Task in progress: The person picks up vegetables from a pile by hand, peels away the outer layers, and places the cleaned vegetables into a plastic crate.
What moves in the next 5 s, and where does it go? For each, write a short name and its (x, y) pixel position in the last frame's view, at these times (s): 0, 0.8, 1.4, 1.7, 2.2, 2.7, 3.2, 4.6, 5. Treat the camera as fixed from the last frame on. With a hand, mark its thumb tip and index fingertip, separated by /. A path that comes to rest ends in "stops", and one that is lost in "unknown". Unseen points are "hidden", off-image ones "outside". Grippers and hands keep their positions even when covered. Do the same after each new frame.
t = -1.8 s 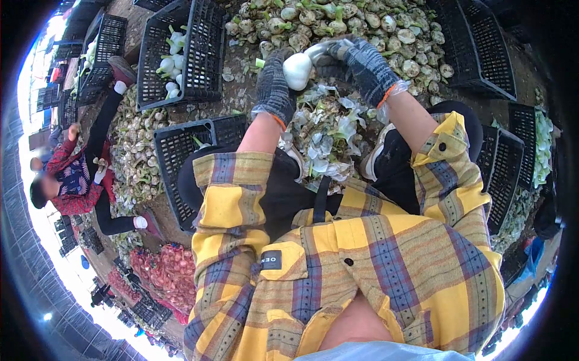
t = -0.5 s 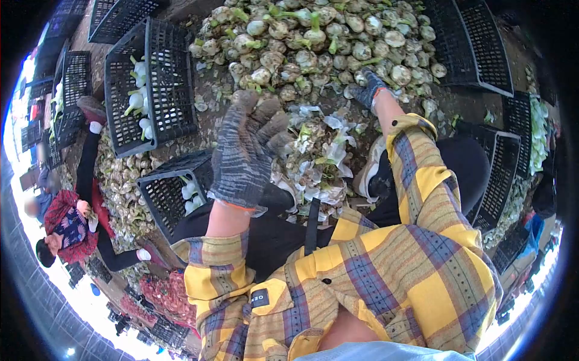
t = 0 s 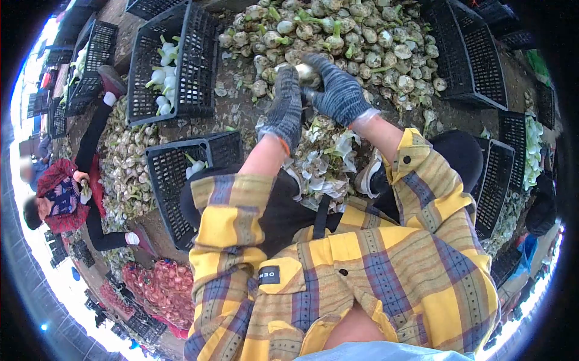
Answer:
white onion with green stalk: (305, 73) (307, 87) (305, 88) (310, 86) (309, 84) (298, 90) (273, 91) (295, 92) (303, 95)
left hand: (290, 74)/(299, 81) (292, 79)/(286, 69) (282, 71)/(300, 75) (298, 74)/(303, 74) (304, 80)/(311, 80) (290, 77)/(299, 78) (246, 67)/(266, 68) (273, 70)/(286, 69) (281, 76)/(288, 73)
right hand: (305, 87)/(311, 61) (317, 84)/(322, 94) (321, 90)/(318, 82) (331, 79)/(330, 77) (337, 84)/(335, 77) (336, 94)/(335, 82) (331, 133)/(323, 110) (331, 78)/(321, 87) (324, 89)/(314, 92)

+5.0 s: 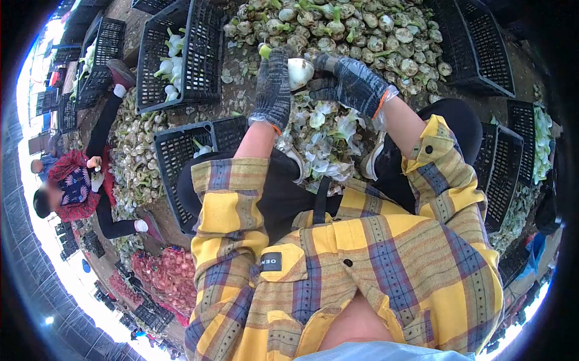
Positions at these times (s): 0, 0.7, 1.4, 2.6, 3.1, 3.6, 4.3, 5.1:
white onion with green stalk: (298, 72) (297, 72) (297, 74) (283, 72) (298, 73) (295, 74) (282, 74) (309, 75)
left hand: (276, 55)/(285, 53) (282, 52)/(285, 51) (277, 54)/(284, 54) (262, 52)/(276, 48) (282, 52)/(288, 52) (272, 54)/(286, 57) (260, 60)/(280, 63) (292, 62)/(305, 65)
right hand: (317, 63)/(308, 69) (311, 71)/(307, 72) (317, 76)/(308, 74) (320, 75)/(319, 73) (306, 62)/(305, 67) (307, 73)/(301, 69) (312, 95)/(303, 82) (309, 40)/(313, 37)

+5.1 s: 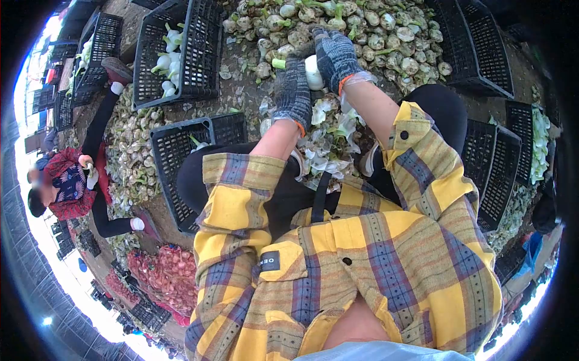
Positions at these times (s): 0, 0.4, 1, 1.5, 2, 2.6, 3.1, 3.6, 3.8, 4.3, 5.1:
white onion with green stalk: (312, 71) (307, 79) (307, 84) (133, 60) hidden hidden hidden hidden hidden hidden hidden
white onion with green stalk: hidden hidden hidden hidden (348, 53) (334, 72) (340, 98) (342, 103) (347, 107) (339, 104) (345, 103)
left hand: (295, 57)/(308, 61) (288, 57)/(303, 60) (281, 56)/(302, 63) (135, 75)/(158, 56) (261, 47)/(277, 48) (321, 56)/(320, 48) (323, 87)/(316, 69) (315, 84)/(324, 78) (319, 85)/(330, 79) (314, 85)/(330, 84) (337, 90)/(343, 89)
right hand: (313, 35)/(316, 33) (325, 42)/(330, 39) (309, 58)/(317, 57) (332, 95)/(336, 94) (347, 39)/(344, 39) (358, 63)/(356, 58) (353, 85)/(351, 95) (363, 99)/(355, 102) (361, 98)/(359, 104) (358, 102)/(360, 98) (362, 91)/(359, 83)

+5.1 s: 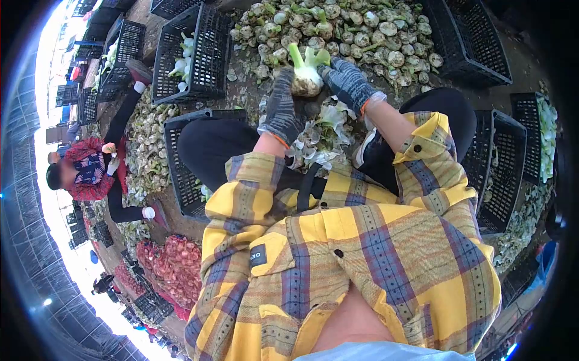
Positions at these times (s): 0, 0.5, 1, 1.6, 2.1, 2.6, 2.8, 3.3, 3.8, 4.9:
white onion with green stalk: (306, 81) (303, 82) (273, 80) (297, 99) (297, 98) (288, 93) (298, 99) (296, 98) (301, 103) (283, 84)
left hand: (290, 68)/(304, 70) (290, 74)/(306, 74) (258, 71)/(273, 71) (283, 75)/(288, 74) (285, 79)/(287, 79) (269, 74)/(278, 72) (281, 76)/(285, 73) (285, 76)/(288, 72) (287, 78)/(291, 71) (259, 70)/(276, 68)
right hand: (320, 70)/(323, 66) (324, 71)/(325, 67) (338, 53)/(333, 54) (297, 85)/(306, 86) (309, 91)/(307, 87) (320, 70)/(324, 68) (303, 88)/(308, 89) (302, 91)/(308, 90) (303, 87)/(301, 90) (323, 65)/(323, 63)

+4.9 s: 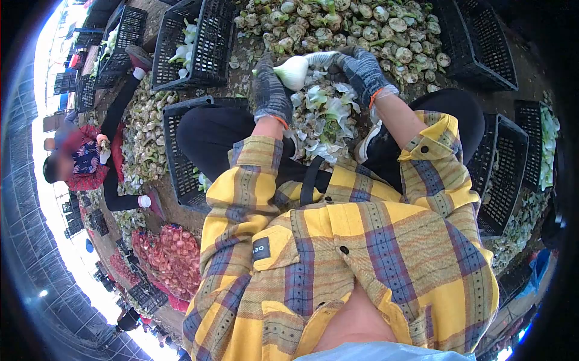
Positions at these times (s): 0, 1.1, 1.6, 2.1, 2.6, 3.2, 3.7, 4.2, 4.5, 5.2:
white onion with green stalk: (292, 72) (180, 45) hidden hidden hidden hidden hidden hidden hidden hidden
white onion with long green stalk: hidden hidden (437, 97) (423, 81) (313, 28) (309, 38) (312, 38) (309, 40) (313, 41) (305, 41)
left hand: (268, 56)/(285, 55) (201, 29)/(220, 20) (282, 42)/(292, 43) (301, 38)/(302, 38) (297, 12)/(310, 12) (296, 24)/(297, 19) (300, 27)/(300, 23) (305, 30)/(306, 28) (298, 24)/(305, 30) (307, 32)/(310, 33)
right hand: (335, 55)/(335, 53) (441, 31)/(437, 28) (431, 111)/(441, 116) (432, 92)/(438, 89) (335, 6)/(334, 13) (313, 25)/(314, 39) (320, 35)/(319, 35) (324, 39)/(326, 41) (325, 36)/(328, 34) (328, 35)/(329, 30)

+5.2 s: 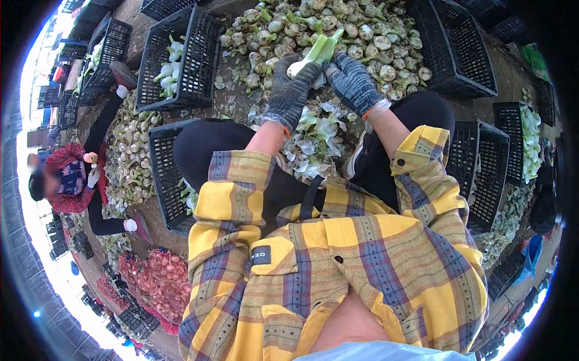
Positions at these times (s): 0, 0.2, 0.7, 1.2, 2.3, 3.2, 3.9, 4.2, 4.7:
white onion with long green stalk: (301, 69) (311, 72) (312, 73) (294, 73) (274, 74) (276, 70) (151, 116) (168, 164) hidden
left hand: (307, 63)/(309, 63) (301, 60)/(312, 64) (301, 62)/(308, 65) (294, 61)/(299, 65) (261, 53)/(281, 59) (255, 53)/(267, 53) (160, 113)/(148, 104) (128, 145)/(120, 141) (271, 46)/(275, 46)
right hand: (328, 66)/(328, 60) (328, 63)/(319, 63) (332, 61)/(321, 62) (319, 73)/(319, 66) (310, 82)/(311, 71) (326, 67)/(323, 69) (323, 115)/(328, 108) (335, 90)/(342, 88) (388, 68)/(405, 73)

